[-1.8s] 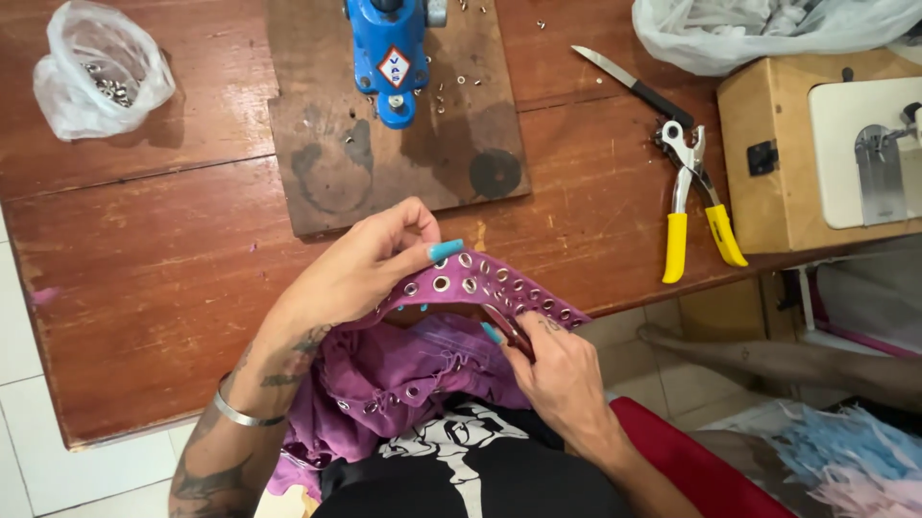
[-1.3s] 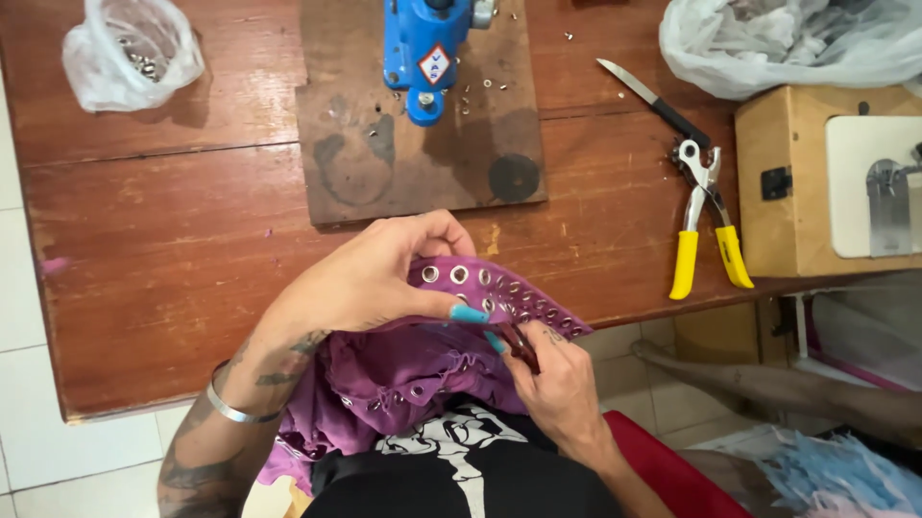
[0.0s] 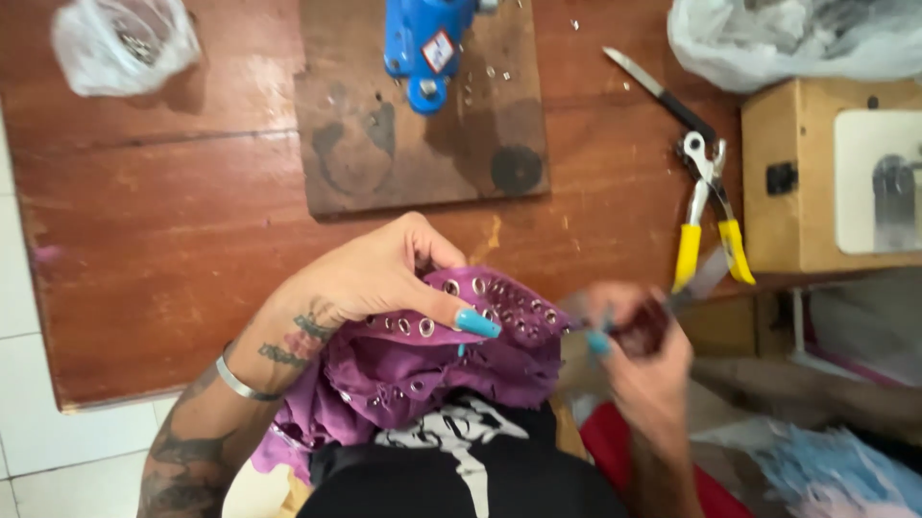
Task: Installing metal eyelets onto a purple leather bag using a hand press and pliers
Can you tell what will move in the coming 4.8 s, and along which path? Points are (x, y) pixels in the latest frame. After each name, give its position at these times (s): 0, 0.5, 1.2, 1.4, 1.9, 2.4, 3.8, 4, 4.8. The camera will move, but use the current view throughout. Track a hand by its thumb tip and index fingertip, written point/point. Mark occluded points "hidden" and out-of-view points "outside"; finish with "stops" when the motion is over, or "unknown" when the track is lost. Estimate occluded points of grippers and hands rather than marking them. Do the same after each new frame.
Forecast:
purple fabric bag with eyelet strap: (418, 360) (428, 354) (408, 336) (395, 344) (385, 352) (382, 354) (312, 373) (307, 374) (314, 379)
red-handled needle-nose pliers: (663, 309) (562, 198) (613, 164) stops
left hand: (481, 332)/(480, 320) (436, 248)/(433, 246) (442, 237)/(425, 243) (439, 241)/(421, 247) (440, 246)/(418, 252) (442, 246)/(422, 256) (476, 321)/(451, 340) (480, 326)/(459, 345) (494, 347)/(486, 352)
right hand: (576, 338)/(608, 330) (539, 221)/(567, 207) (508, 125)/(525, 121) (465, 102)/(479, 98) (522, 133)/(531, 125) (483, 156)/(496, 146) (493, 329)/(512, 311) (497, 333)/(513, 316) (497, 338)/(496, 338)

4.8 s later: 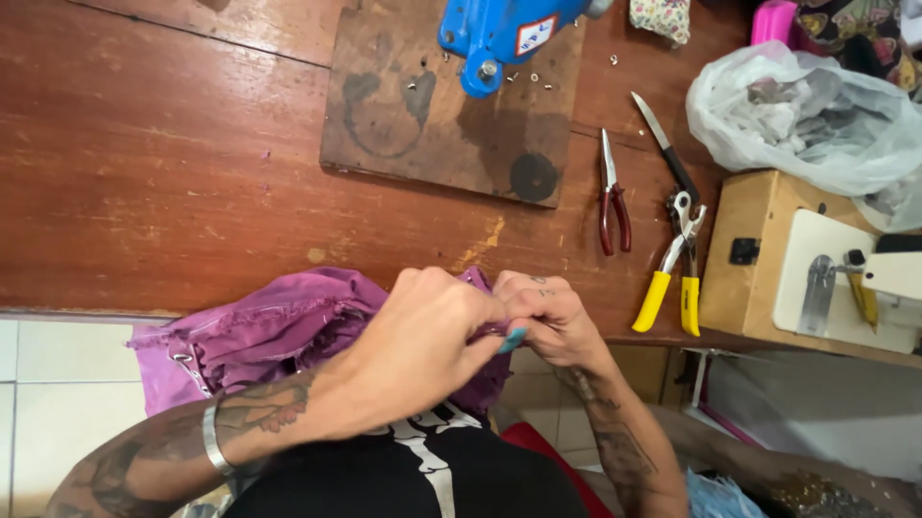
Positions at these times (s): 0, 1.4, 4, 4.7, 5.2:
purple fabric bag with eyelet strap: (303, 331) (392, 293) (377, 291) (367, 297) (375, 328)
metal lever of the blue hand press: outside outside (660, 47) outside outside
left hand: (502, 337)/(493, 341) (440, 40)/(417, 70) (466, 92)/(468, 73) (485, 81)/(482, 64) (456, 204)/(444, 191)
right hand: (511, 329)/(499, 330) (540, 52)/(552, 71) (704, 217)/(815, 205) (530, 30)/(532, 31) (521, 222)/(532, 202)

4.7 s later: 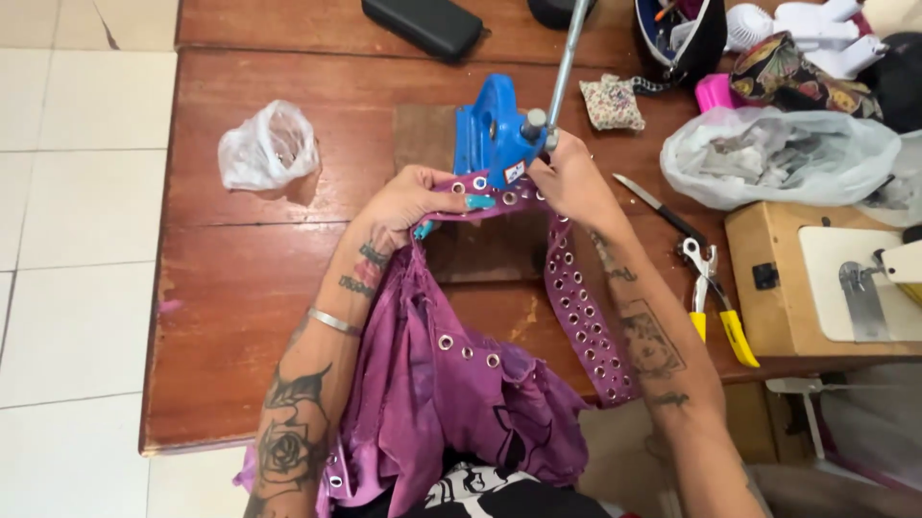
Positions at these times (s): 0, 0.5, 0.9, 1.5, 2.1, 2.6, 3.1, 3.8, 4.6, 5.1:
purple fabric bag with eyelet strap: (439, 374) (450, 392) (494, 444) (458, 438) (470, 404) stops
red-handled needle-nose pliers: (620, 241) (620, 241) (620, 241) (620, 241) (620, 241) (660, 283) (702, 375) (551, 352) (529, 320) (607, 324)
small metal eyelet: hidden hidden hidden hidden hidden hidden hidden hidden (476, 288) (545, 302)
left hand: (490, 202)/(486, 191) (489, 288)/(479, 282) (437, 418)/(440, 385) (454, 342)/(438, 338) (417, 303)/(415, 289) (440, 233)/(422, 212) (443, 220)/(433, 217) (424, 245)/(409, 224) (471, 287)/(467, 269) (522, 308)/(513, 269)
right hand: (514, 160)/(515, 160) (539, 290)/(544, 274) (644, 367)/(656, 355) (644, 356)/(648, 347) (635, 279)/(680, 257) (666, 300)/(662, 291) (696, 382)/(657, 388) (542, 370)/(538, 376) (548, 329)/(560, 336) (610, 330)/(636, 328)

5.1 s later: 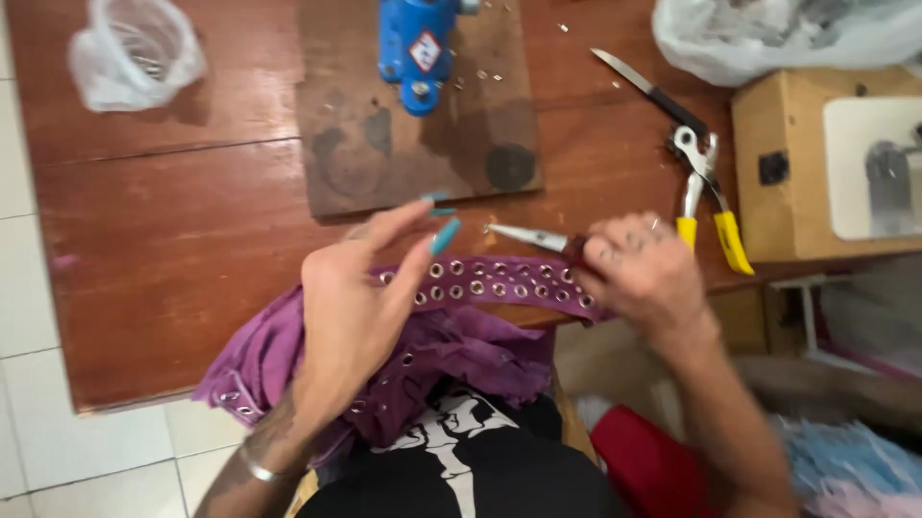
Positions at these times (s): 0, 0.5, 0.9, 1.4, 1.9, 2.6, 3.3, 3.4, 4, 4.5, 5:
purple fabric bag with eyelet strap: (403, 353) (385, 375) (361, 384) (359, 388) (360, 383) (346, 394) (340, 404) (339, 403) (358, 399) (366, 398) (375, 390)
red-handled needle-nose pliers: (565, 246) (492, 231) (518, 240) (526, 254) (541, 258) (511, 289) (519, 293) (520, 292) (535, 285) (557, 227) (490, 246)
left hand: (439, 243)/(425, 194) (437, 303)/(437, 276) (442, 293)/(435, 295) (442, 291)/(430, 297) (433, 323)/(436, 306) (437, 338)/(411, 324) (435, 313)/(417, 330) (435, 313)/(416, 331) (446, 365)/(457, 344) (443, 360)/(434, 343) (462, 345)/(443, 329)
right hand: (564, 255)/(594, 251) (504, 215)/(518, 205) (527, 236)/(534, 221) (522, 272)/(543, 255) (527, 283)/(544, 269) (502, 300)/(537, 278) (508, 320)/(541, 302) (508, 319)/(544, 303) (516, 310)/(544, 296) (558, 243)/(580, 239) (448, 287)/(472, 271)

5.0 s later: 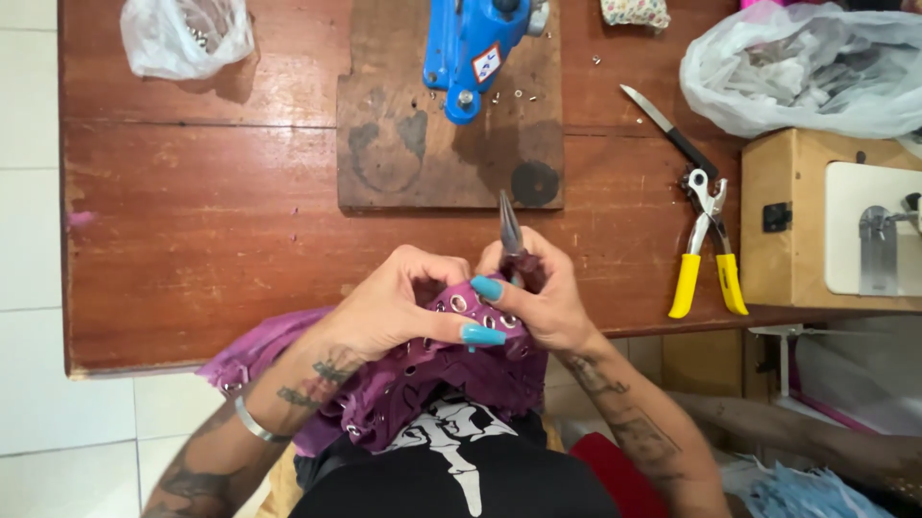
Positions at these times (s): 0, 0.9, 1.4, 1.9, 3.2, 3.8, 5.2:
purple fabric bag with eyelet strap: (411, 371) (421, 345) (419, 346) (409, 348) (334, 344) (297, 367) (292, 369)
red-handled needle-nose pliers: (516, 252) (585, 220) (615, 207) stops
left hand: (490, 341)/(471, 324) (453, 237)/(441, 240) (453, 239)/(442, 241) (455, 240)/(443, 240) (488, 314)/(493, 315) (486, 344)/(468, 363) (485, 377)/(484, 385)
right hand: (476, 285)/(499, 273) (556, 163)/(583, 145) (497, 184)/(494, 151) (558, 147)/(555, 127) (515, 336)/(528, 321) (511, 332)/(523, 332) (513, 385)/(514, 368)

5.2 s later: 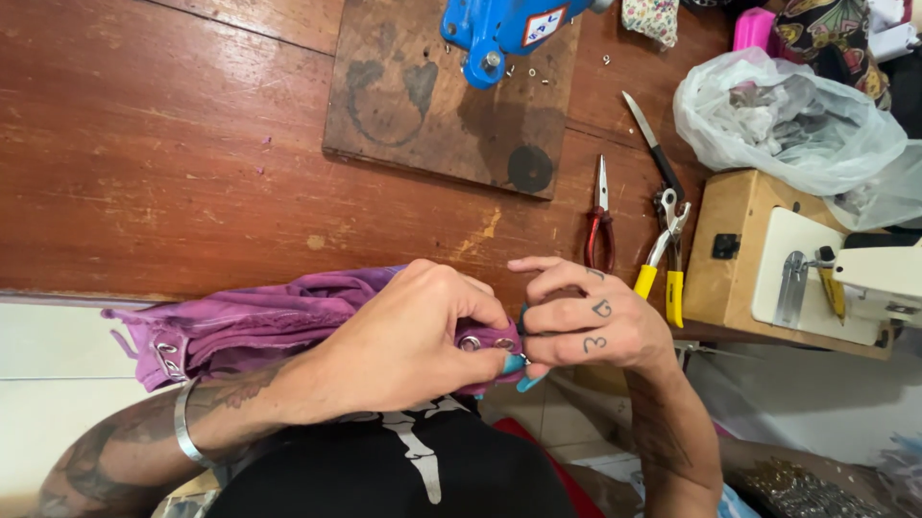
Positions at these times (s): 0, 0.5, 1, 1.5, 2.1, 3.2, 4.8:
purple fabric bag with eyelet strap: (281, 324) (281, 328) (281, 332) (402, 349) (477, 432) (396, 207) (390, 222)
left hand: (500, 358)/(496, 367) (512, 366)/(497, 368) (508, 369)/(490, 376) (448, 339)/(434, 339) unknown
right hand: (529, 369)/(526, 353) (528, 372)/(528, 356) (525, 373)/(512, 356) (538, 260)/(534, 279) (887, 322)/(791, 288) (526, 66)/(545, 66) outside

